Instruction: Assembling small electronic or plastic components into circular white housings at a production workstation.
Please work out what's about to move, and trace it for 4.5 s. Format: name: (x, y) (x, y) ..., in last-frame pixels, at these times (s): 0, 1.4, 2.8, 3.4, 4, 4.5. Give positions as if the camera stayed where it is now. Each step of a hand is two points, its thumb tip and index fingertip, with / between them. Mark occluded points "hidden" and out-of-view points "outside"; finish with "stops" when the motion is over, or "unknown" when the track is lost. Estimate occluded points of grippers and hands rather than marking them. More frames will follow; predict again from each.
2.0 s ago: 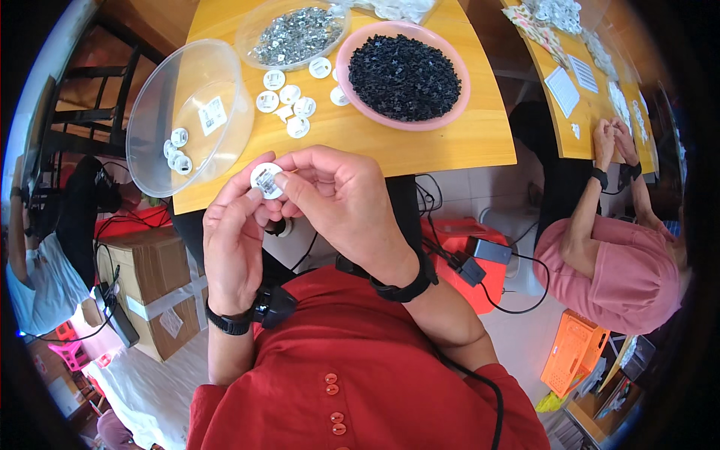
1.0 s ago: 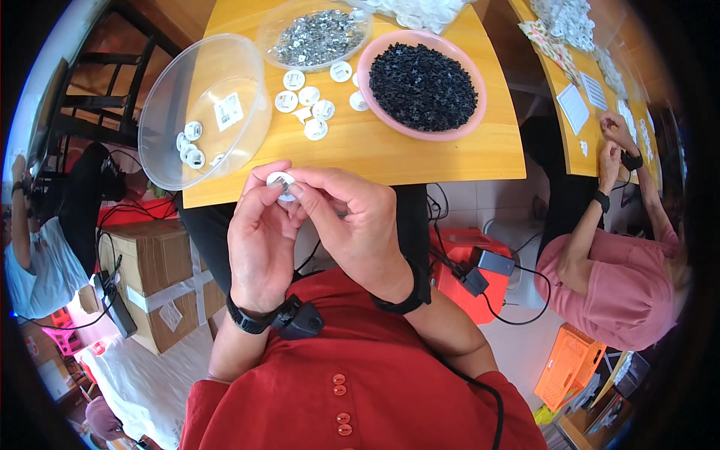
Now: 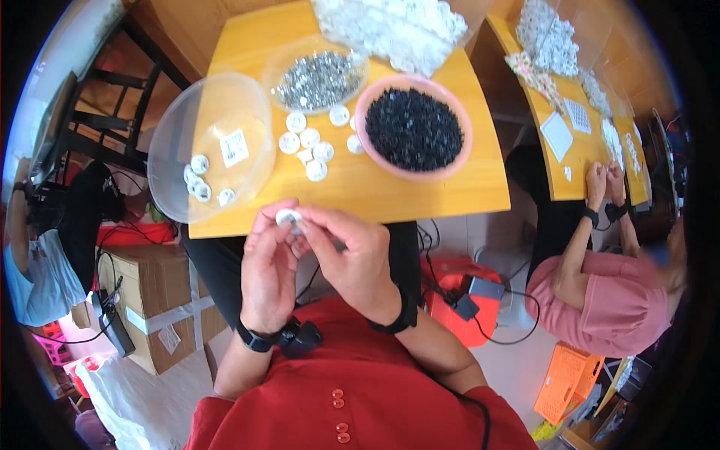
round white plastic housing: (288, 219) (278, 214) (373, 166) (346, 193) (298, 224) (281, 225)
small black plastic component: hidden hidden hidden (365, 175) (321, 199) (301, 206)
left hand: (282, 225)/(290, 203) (273, 214)/(285, 195) (379, 148)/(387, 154) (351, 171)/(359, 175) (307, 207)/(316, 200) (288, 208)/(297, 206)
right hand: (308, 225)/(303, 211) (373, 153)/(375, 141) (399, 139)/(399, 126) (375, 172)/(372, 173) (333, 196)/(336, 195) (324, 203)/(324, 198)

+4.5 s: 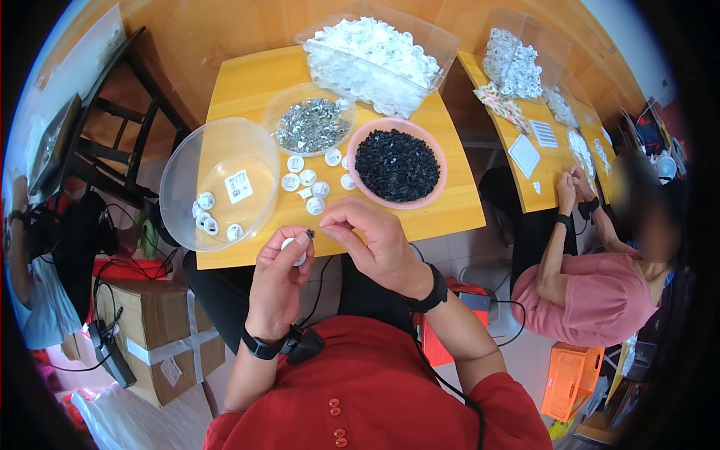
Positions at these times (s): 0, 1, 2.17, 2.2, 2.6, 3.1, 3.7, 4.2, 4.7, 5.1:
round white plastic housing: (294, 251) (279, 264) (268, 252) (267, 253) (267, 256) (274, 252) (274, 254) (270, 255) stops
small black plastic component: (309, 234) (287, 246) (292, 236) stops
left hand: (299, 236)/(306, 234) (277, 243)/(287, 248) (284, 240)/(283, 236) stops
right hand: (332, 229)/(332, 225) (306, 244)/(301, 239) (304, 237)/(306, 235) (304, 237)/(306, 235) (306, 240)/(308, 234) (313, 242)/(314, 236) (311, 241)/(312, 233) (305, 237)/(301, 238) stops

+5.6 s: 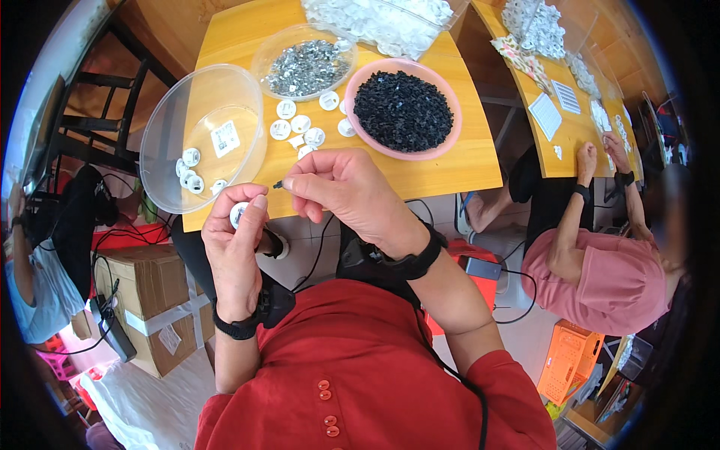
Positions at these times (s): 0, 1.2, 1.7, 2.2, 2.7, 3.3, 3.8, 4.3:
round white plastic housing: (242, 215) (253, 225) (259, 218) (263, 221) (261, 213) (264, 216) (264, 217) (267, 227)
small black plastic component: (278, 184) (261, 196) (276, 194) (272, 191) (274, 188) (281, 191) (290, 193) (284, 202)
left hand: (258, 198)/(260, 190) (251, 200)/(260, 195) (269, 195)/(278, 193) (261, 196)/(272, 203) (265, 192)/(276, 189) (271, 195)/(279, 194) (283, 200)/(282, 198) (272, 205)/(276, 209)
right hand: (289, 183)/(289, 191) (278, 195)/(278, 189) (295, 194)/(289, 186) (296, 189)/(294, 183) (292, 199)/(295, 191) (302, 198)/(293, 190) (301, 195)/(305, 196) (309, 206)/(300, 193)

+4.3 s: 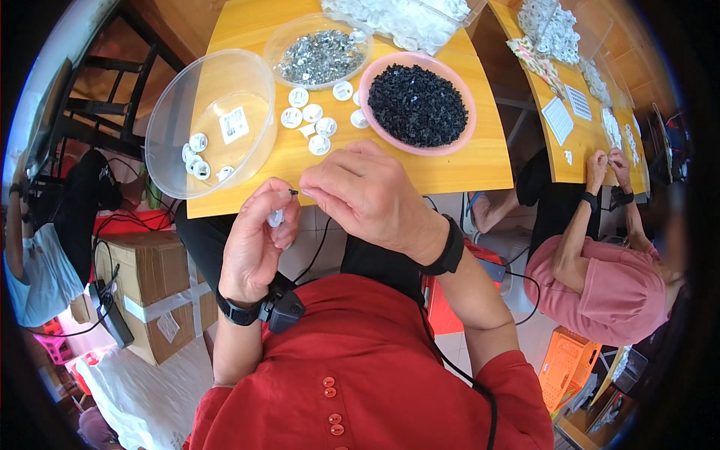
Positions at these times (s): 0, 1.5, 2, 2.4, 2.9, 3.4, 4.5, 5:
left hand: (280, 193)/(285, 198) (299, 195)/(298, 190) (289, 193)/(292, 196) (290, 198)/(293, 198) (288, 203)/(289, 197) (285, 198)/(284, 194) stops
right hand: (319, 196)/(312, 183) (324, 190)/(323, 184) (323, 190)/(326, 184) (321, 200)/(314, 190) (315, 196)/(310, 185) (310, 197)/(312, 186) (309, 187)/(310, 191) (304, 185)/(306, 187)

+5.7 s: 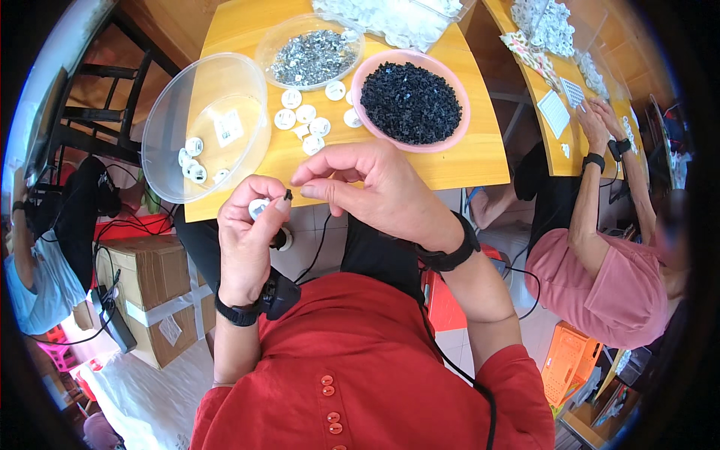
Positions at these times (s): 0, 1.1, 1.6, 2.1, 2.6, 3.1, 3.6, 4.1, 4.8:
round white plastic housing: (261, 209) (270, 216) (265, 212) (267, 207) (275, 208) (273, 208) (284, 212) (284, 215) (272, 209)
small black plastic component: (288, 196) (295, 192) (294, 191) (301, 185) (302, 191) (303, 188) (301, 192) (307, 198) (307, 186)
left hand: (283, 200)/(281, 194) (284, 201)/(281, 201) (284, 198)/(278, 197) (284, 193)/(290, 189) (290, 194)/(297, 191) (294, 195)/(296, 188) (296, 191)/(307, 191) (299, 196)/(310, 200) (300, 197)/(294, 188)
right hand: (309, 188)/(304, 184) (311, 192)/(313, 186) (312, 190)/(312, 182) (318, 192)/(319, 180) (319, 197)/(317, 187) (324, 198)/(322, 190) (318, 187)/(316, 177) (321, 198)/(322, 188) (325, 186)/(328, 177)

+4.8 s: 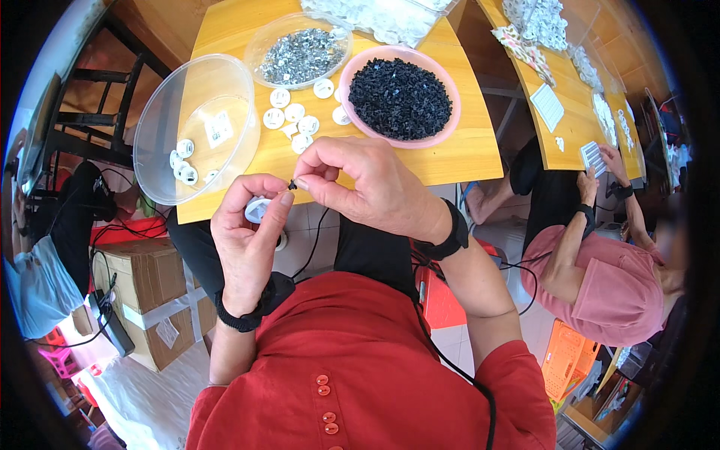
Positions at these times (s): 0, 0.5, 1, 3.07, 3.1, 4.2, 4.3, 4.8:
round white plastic housing: (259, 209) (257, 210) (255, 204) (301, 188) stops
small black plastic component: (292, 184) (288, 186) (276, 193) (318, 182) (318, 181) (300, 191) stops
left hand: (287, 196)/(280, 187) (285, 193)/(281, 189) (273, 199)/(268, 192) (293, 207)/(291, 159) (292, 207)/(290, 160) (299, 217)/(302, 169) (301, 216)/(302, 168) (304, 214)/(297, 177)
right hand: (310, 184)/(313, 175) (303, 183)/(304, 180) (302, 189)/(305, 186) (335, 188)/(340, 177) (336, 187)/(339, 176) (313, 198)/(322, 192) (312, 198)/(320, 192) (312, 197)/(314, 188)

